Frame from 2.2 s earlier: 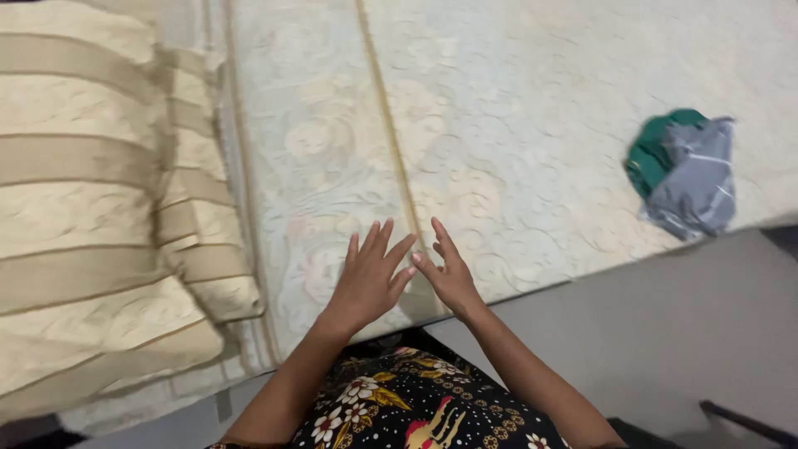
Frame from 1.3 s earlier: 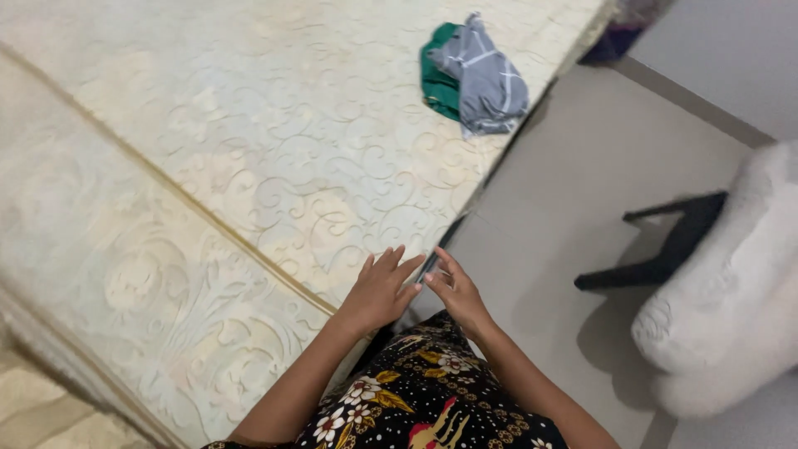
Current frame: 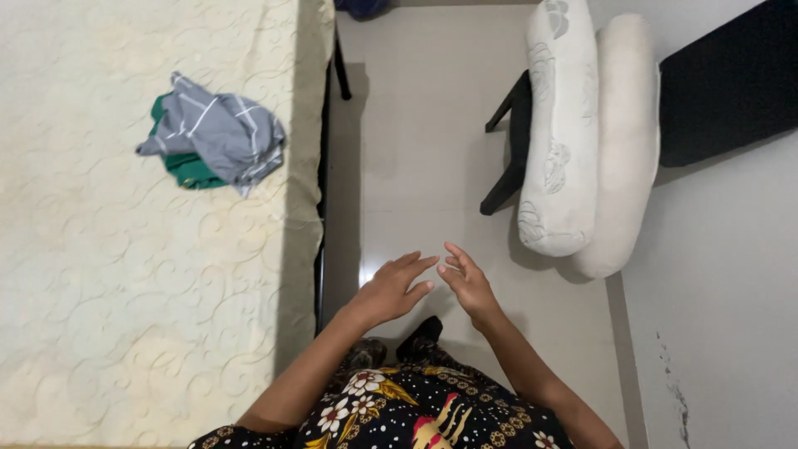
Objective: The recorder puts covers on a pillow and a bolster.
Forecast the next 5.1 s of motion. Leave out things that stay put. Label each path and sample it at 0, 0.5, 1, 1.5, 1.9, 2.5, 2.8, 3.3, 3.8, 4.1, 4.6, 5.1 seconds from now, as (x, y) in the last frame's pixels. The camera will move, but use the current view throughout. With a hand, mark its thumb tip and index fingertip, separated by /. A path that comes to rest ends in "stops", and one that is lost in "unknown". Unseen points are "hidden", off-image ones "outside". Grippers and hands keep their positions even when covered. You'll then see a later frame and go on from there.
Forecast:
white pillow with grey pattern: (560, 125) (560, 125) (560, 125) (560, 125) (560, 125) (549, 127) (546, 132) (547, 132) (555, 132) (537, 123) (504, 98) (454, 76)
left hand: (431, 287)/(434, 258) (493, 240)/(495, 217) (518, 153)/(526, 140) (527, 121)/(532, 114) (542, 116)/(540, 113) (565, 110)/(538, 114) (565, 122)/(529, 128) (550, 121)/(539, 125) (551, 119)/(544, 123) (533, 117)/(527, 121) (495, 104)/(488, 111) (438, 97)/(435, 100)
right hand: (442, 266)/(448, 245) (503, 232)/(507, 219) (529, 158)/(539, 158) (550, 136)/(561, 141) (571, 130)/(581, 136) (582, 121)/(600, 128) (581, 122)/(600, 131) (589, 127)/(591, 132) (598, 123)/(601, 130) (584, 114)/(586, 124) (557, 89)/(556, 98) (507, 80)/(508, 90)

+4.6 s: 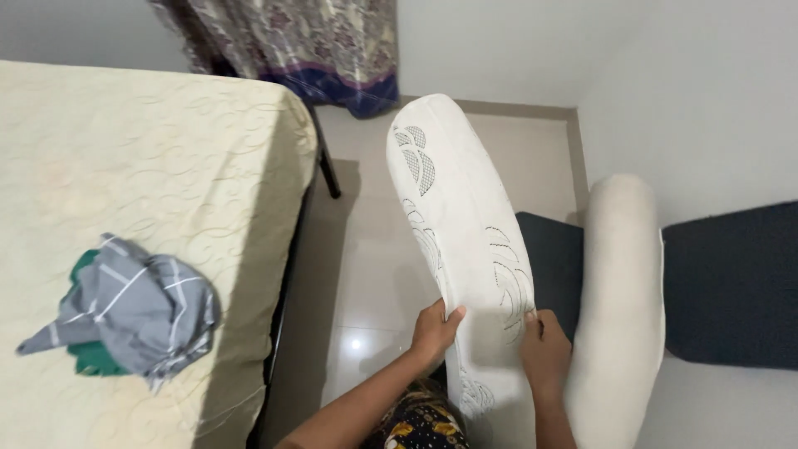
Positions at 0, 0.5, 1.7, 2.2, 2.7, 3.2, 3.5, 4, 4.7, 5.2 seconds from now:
white pillow with grey pattern: (481, 272) (417, 266) (188, 287) (95, 389) outside outside outside outside outside outside
grey cover with white lines: (137, 312) (137, 312) (137, 312) (137, 312) (137, 312) (137, 312) (137, 312) (137, 312) (137, 312) (162, 279)
left hand: (463, 309)/(456, 307) (383, 334)/(384, 322) (164, 399)/(175, 392) outside outside outside outside outside outside (55, 388)/(6, 374)
right hand: (532, 315)/(532, 321) (465, 335)/(466, 343) (234, 318)/(246, 320) (107, 398)/(127, 394) outside outside outside (49, 430)/(59, 421) (83, 370)/(75, 356) (92, 354)/(96, 312)

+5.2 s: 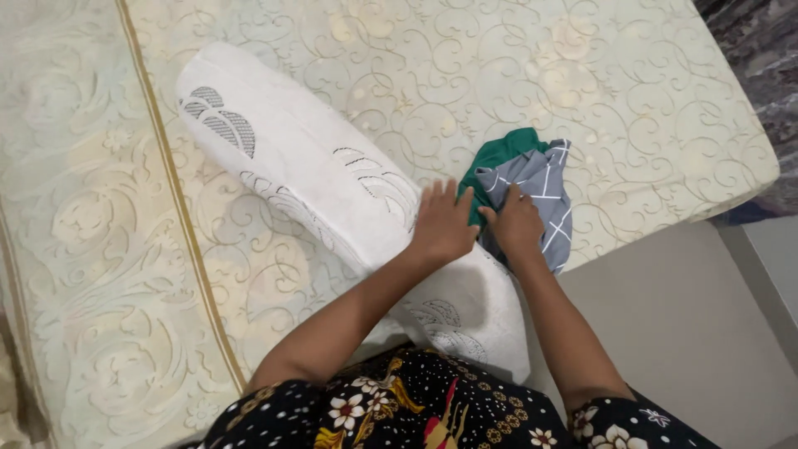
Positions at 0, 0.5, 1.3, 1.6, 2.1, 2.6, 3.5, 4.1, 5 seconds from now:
grey cover with white lines: (534, 200) (537, 201) (513, 140) (494, 145) (494, 139) (512, 122) (514, 130) (534, 127) (528, 132)
green cover with gold pattern: (493, 162) (496, 172) (470, 102) (436, 108) (432, 117) (429, 116) (438, 121) (448, 122) (443, 125)
left hand: (477, 229)/(468, 186) (476, 205)/(466, 189) (455, 122)/(439, 104) (446, 155)/(433, 135) (445, 172)/(438, 151) (445, 172)/(439, 151) (439, 178)/(437, 158) (444, 177)/(436, 157) (311, 201)/(252, 178)
right hand: (479, 211)/(512, 191) (522, 187)/(528, 183) (510, 114)/(522, 103) (471, 189)/(494, 146) (513, 181)/(508, 173) (570, 157)/(568, 139) (489, 159)/(494, 147) (520, 175)/(516, 159) (467, 257)/(468, 251)

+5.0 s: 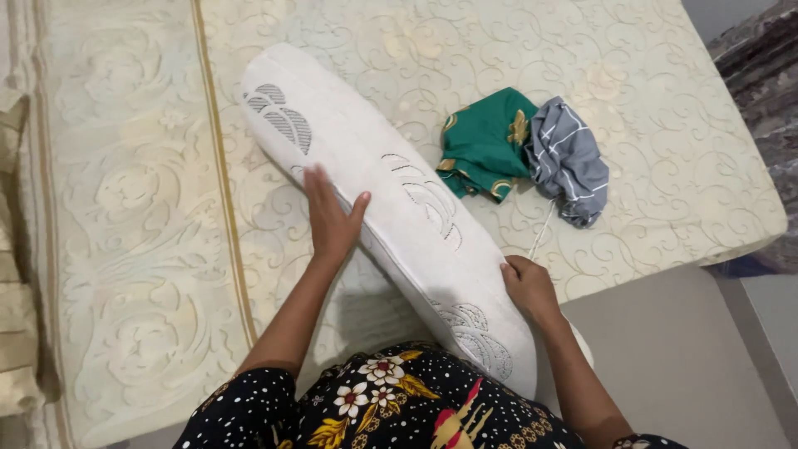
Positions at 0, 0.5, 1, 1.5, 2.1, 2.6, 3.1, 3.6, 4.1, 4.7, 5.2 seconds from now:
white pillow with grey pattern: (405, 218) (417, 223) (414, 233) (479, 249) (490, 244) (489, 250) (508, 255) stops
green cover with gold pattern: (487, 141) (487, 141) (487, 141) (487, 141) (487, 141) (487, 141) (487, 141) (487, 141) (493, 143) (493, 141) (501, 108)
left hand: (367, 194)/(316, 165) (351, 188)/(334, 198) (330, 201)/(320, 212) (393, 267)/(387, 286) (365, 197)/(360, 198) (315, 163)/(294, 159) (347, 186)/(325, 180) (340, 175)/(321, 168) (341, 179)/(320, 168) (342, 186)/(319, 171) (344, 176)/(323, 164)
right hand: (504, 266)/(504, 261) (501, 272)/(501, 271) (516, 268)/(516, 266) (594, 235)/(593, 233) (548, 224)/(546, 215) (548, 218)/(546, 217) (578, 217)/(576, 214) (551, 177)/(544, 161) (497, 188)/(502, 179) (470, 186)/(476, 161) (510, 169)/(517, 140)

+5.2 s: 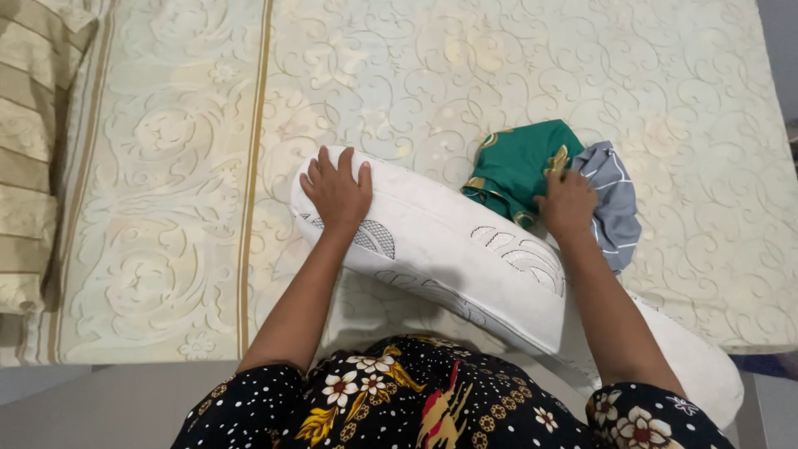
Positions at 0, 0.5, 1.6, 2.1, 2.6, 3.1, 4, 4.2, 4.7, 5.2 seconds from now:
grey cover with white lines: (608, 202) (594, 201) (493, 176) (445, 145) (388, 142) (416, 136) (422, 138) (420, 132) (432, 131) (434, 120)
green cover with gold pattern: (519, 166) (519, 166) (519, 166) (519, 166) (519, 166) (519, 166) (519, 166) (519, 166) (519, 166) (523, 126)
left hand: (366, 167)/(349, 150) (365, 169)/(349, 152) (426, 176)/(435, 167) (332, 88)/(342, 90) (273, 104)/(282, 95) (284, 104)/(290, 93) (421, 154)/(417, 134) (446, 173)/(442, 126) (429, 124)/(435, 117) (453, 141)/(450, 120)
right hand: (536, 200)/(551, 172) (543, 172)/(541, 159) (514, 222)/(528, 194) (580, 157)/(576, 160) (491, 196)/(492, 164) (557, 115)/(554, 115) (500, 182)/(494, 157) (492, 164)/(483, 146) (500, 154)/(506, 129) (516, 184)/(536, 172)

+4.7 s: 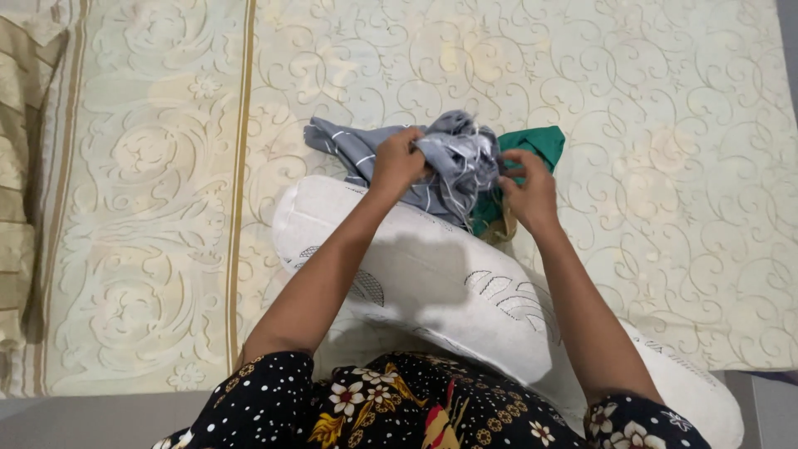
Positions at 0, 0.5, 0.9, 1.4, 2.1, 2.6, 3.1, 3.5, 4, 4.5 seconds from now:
grey cover with white lines: (424, 160) (426, 148) (412, 143) (412, 143) (412, 143) (450, 139) (458, 140) (459, 134) (460, 135) (479, 142)
green cover with gold pattern: (526, 160) (519, 178) (531, 172) (469, 160) (312, 171) (329, 170) (343, 150) (352, 138) (349, 136) (365, 144)
left hand: (421, 149)/(427, 141) (446, 168)/(444, 144) (486, 209)/(481, 156) (429, 179)/(424, 162) (250, 189)/(250, 181) (291, 197)/(281, 204) (311, 173)/(299, 172) (331, 151)/(300, 123) (422, 195)/(425, 152) (408, 175)/(419, 158)
right hand: (497, 182)/(503, 155) (514, 203)/(535, 189) (564, 157)/(564, 153) (500, 199)/(498, 184) (440, 248)/(450, 218) (441, 214)/(433, 166) (499, 189)/(484, 181) (465, 200)/(458, 159) (461, 182)/(447, 158) (512, 178)/(501, 162)

